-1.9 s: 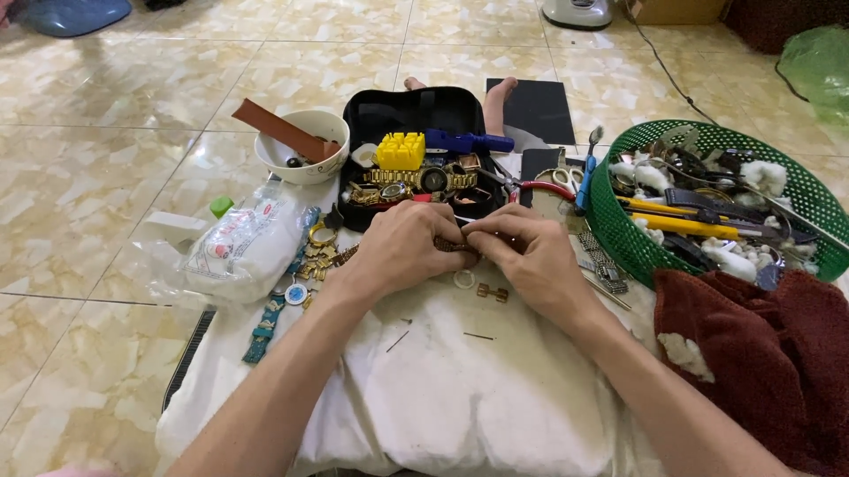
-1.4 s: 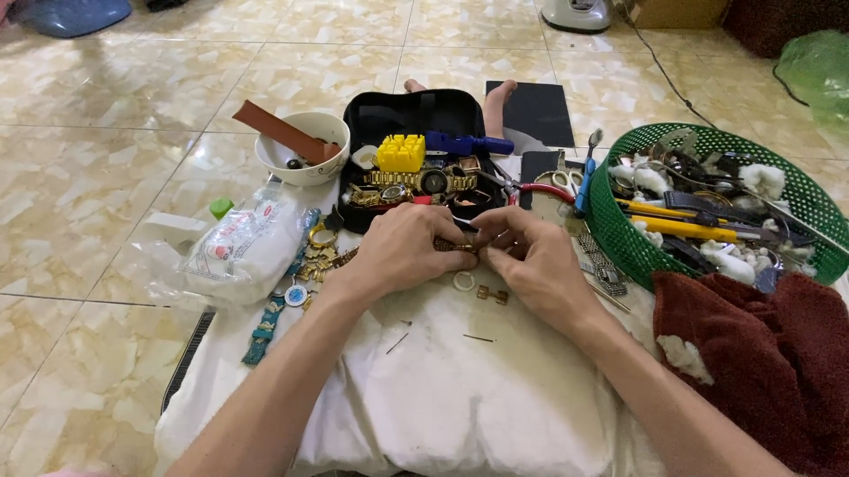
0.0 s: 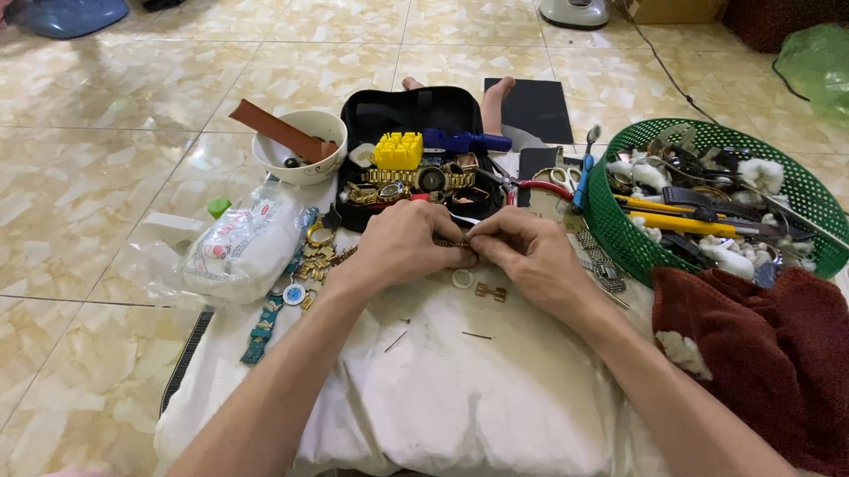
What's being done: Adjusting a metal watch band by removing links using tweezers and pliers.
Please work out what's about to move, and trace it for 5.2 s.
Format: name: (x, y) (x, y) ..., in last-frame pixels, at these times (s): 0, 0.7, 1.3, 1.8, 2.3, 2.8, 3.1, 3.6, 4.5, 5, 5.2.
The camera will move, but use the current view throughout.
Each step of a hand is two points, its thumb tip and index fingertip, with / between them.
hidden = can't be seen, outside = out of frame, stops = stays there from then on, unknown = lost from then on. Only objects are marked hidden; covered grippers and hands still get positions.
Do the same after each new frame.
small watchmaker's hammer: (604, 291) (604, 291) (604, 291) (534, 243) (524, 223) (517, 221) (515, 215) (513, 227) (516, 220) (512, 231) (514, 222)
right hand: (478, 245)/(467, 238) (488, 256)/(469, 235) (480, 248)/(466, 236) (523, 237)/(520, 232) (536, 234)/(539, 231) (529, 225)/(519, 217) (536, 215)/(521, 207) (537, 229)/(518, 223) (534, 222)/(519, 212) (534, 232)/(516, 226) (538, 226)/(522, 217)

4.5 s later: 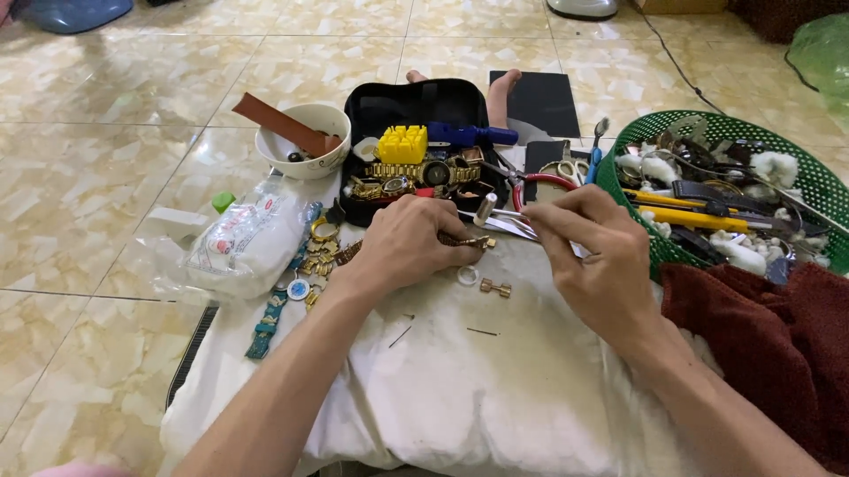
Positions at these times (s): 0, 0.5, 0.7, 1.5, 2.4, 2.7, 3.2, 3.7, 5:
small watchmaker's hammer: (517, 215) (514, 226) (516, 217) (512, 231) (525, 212) (518, 220) (518, 234) (607, 266) (607, 266)
left hand: (473, 253)/(477, 245) (475, 254)/(480, 246) (474, 256)/(478, 246) (475, 256)/(475, 245) (473, 255)/(478, 243) (472, 257)/(477, 244) (472, 255)/(476, 243) (473, 252)/(468, 248) (461, 255)/(452, 243)
right hand: (536, 217)/(521, 206) (536, 227)/(518, 221) (540, 220)/(524, 212) (526, 230)/(511, 225) (546, 215)/(531, 205) (537, 227)/(522, 214) (528, 236)/(518, 229) (456, 317)/(457, 313) (476, 316)/(482, 312)

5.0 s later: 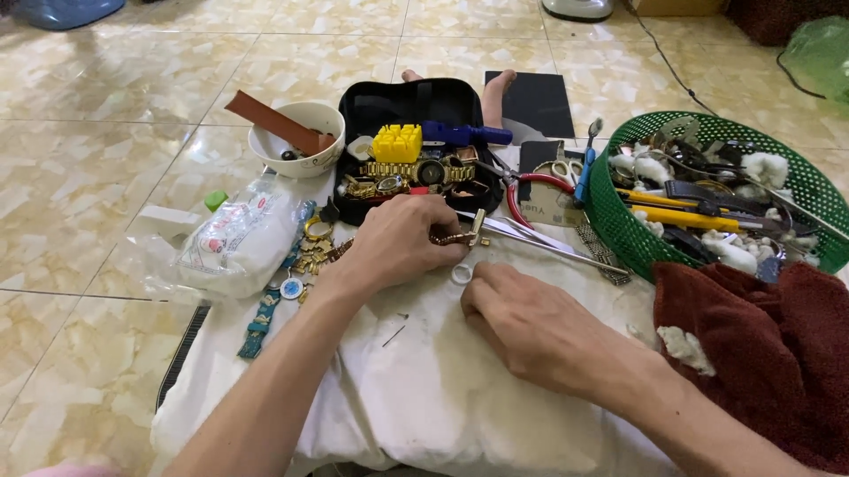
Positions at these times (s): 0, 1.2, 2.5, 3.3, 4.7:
small watchmaker's hammer: (544, 246) (544, 246) (544, 246) (544, 246) (519, 206)
right hand: (471, 316)/(477, 311) (490, 230)/(480, 218) (483, 242)/(467, 232) (481, 236)/(476, 229) (531, 209)/(519, 198)

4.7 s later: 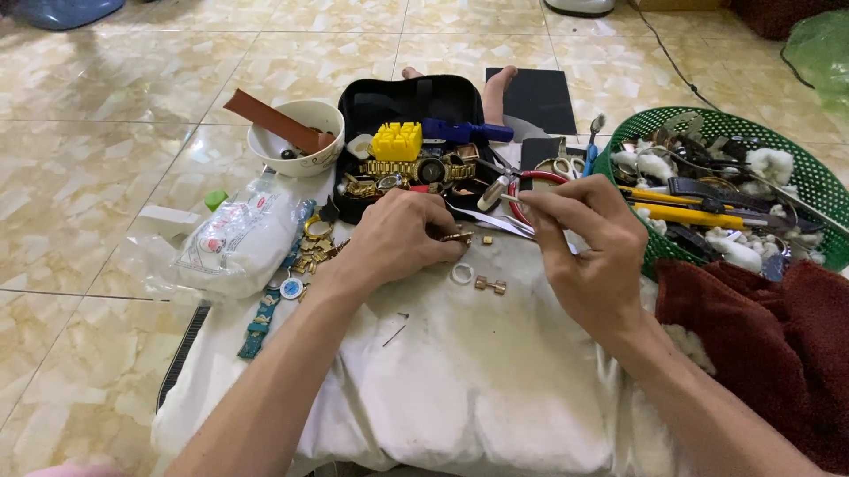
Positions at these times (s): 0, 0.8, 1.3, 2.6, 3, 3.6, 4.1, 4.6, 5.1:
rose-gold metal band watch: (448, 237) (448, 238) (448, 239) (448, 237) (450, 237) (450, 237) (451, 236) (448, 230) (447, 189)
small watchmaker's hammer: (519, 201) (517, 200) (507, 226) (510, 216) (508, 221) (508, 225) (518, 199) (517, 226) (520, 233)
left hand: (461, 246)/(459, 242) (466, 248)/(458, 247) (465, 250)/(456, 247) (465, 246)/(457, 246) (464, 247)/(455, 246) (461, 249)/(455, 247) (466, 247)/(454, 248) (463, 244)/(461, 242) (455, 179)/(465, 185)
right hand: (531, 205)/(518, 193) (532, 204)/(514, 190) (512, 228)/(492, 215) (524, 219)/(502, 208) (520, 225)/(500, 212) (518, 227)/(498, 213) (534, 204)/(514, 189) (525, 219)/(511, 210) (493, 241)/(486, 224)

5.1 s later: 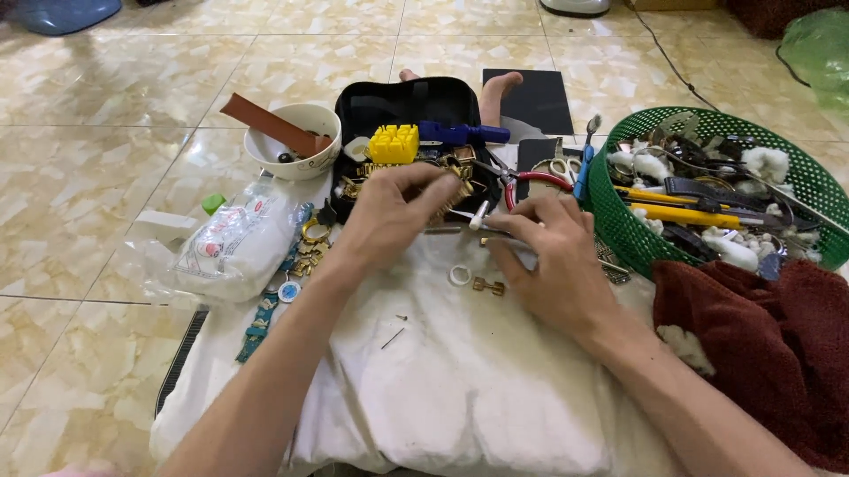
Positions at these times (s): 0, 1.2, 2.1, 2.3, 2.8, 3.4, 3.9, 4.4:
rose-gold metal band watch: (444, 189) (372, 228) (423, 259) (423, 261) (423, 259) (423, 260) (423, 260) (428, 255)
small watchmaker's hammer: (517, 233) (597, 258) stops
left hand: (452, 180)/(462, 185) (357, 141)/(370, 140) (431, 181)/(440, 195) (442, 190)/(453, 197) (448, 213)/(452, 214) (447, 215)/(450, 216) (445, 213)/(449, 213) (458, 240)/(458, 220)
right hand: (491, 242)/(483, 224) (402, 286)/(401, 264) (469, 243)/(469, 221) (468, 243)/(471, 219) (466, 244)/(477, 215) (475, 240)/(477, 218) (465, 246)/(471, 220) (476, 232)/(481, 209)

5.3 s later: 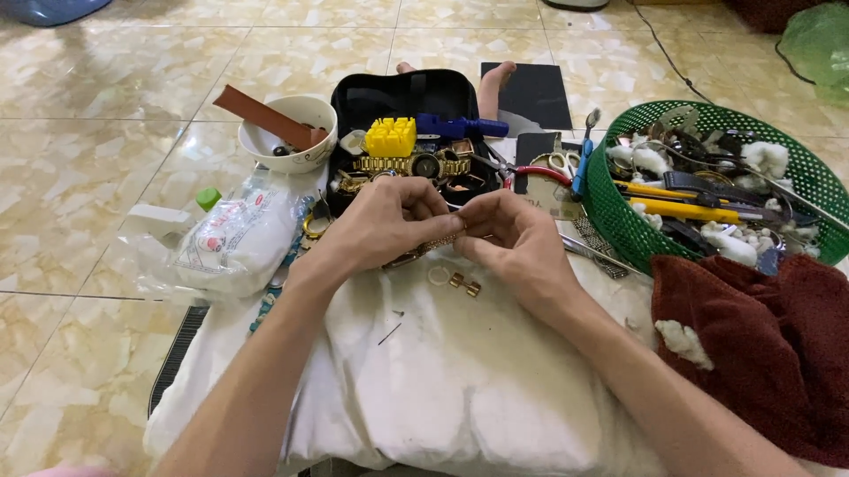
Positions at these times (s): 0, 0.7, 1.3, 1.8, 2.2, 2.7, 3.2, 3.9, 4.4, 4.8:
rose-gold metal band watch: (418, 250) (424, 225) (427, 228) (431, 232) (431, 232) (434, 232) (434, 230) (429, 227) (429, 228) (435, 232)
rose-gold band clasp piece: (464, 284) (459, 279) (473, 224) (464, 232) (465, 231) (467, 233) (466, 232) (470, 235) (466, 235) (464, 229)
left hand: (451, 230)/(447, 224) (453, 230)/(446, 228) (455, 242)/(450, 241) (447, 245)/(449, 239) (449, 243)/(449, 240) (452, 244)/(457, 238) (449, 246)/(455, 238) (450, 242)/(458, 229) (444, 230)/(453, 226) (441, 221)/(456, 219)
right hand: (458, 248)/(461, 213) (466, 277)/(461, 265) (479, 236)/(471, 211) (475, 244)/(465, 224) (473, 247)/(461, 229) (474, 247)/(459, 230) (471, 247)/(461, 219) (481, 237)/(465, 227) (482, 241)/(467, 222) (477, 246)/(465, 219)

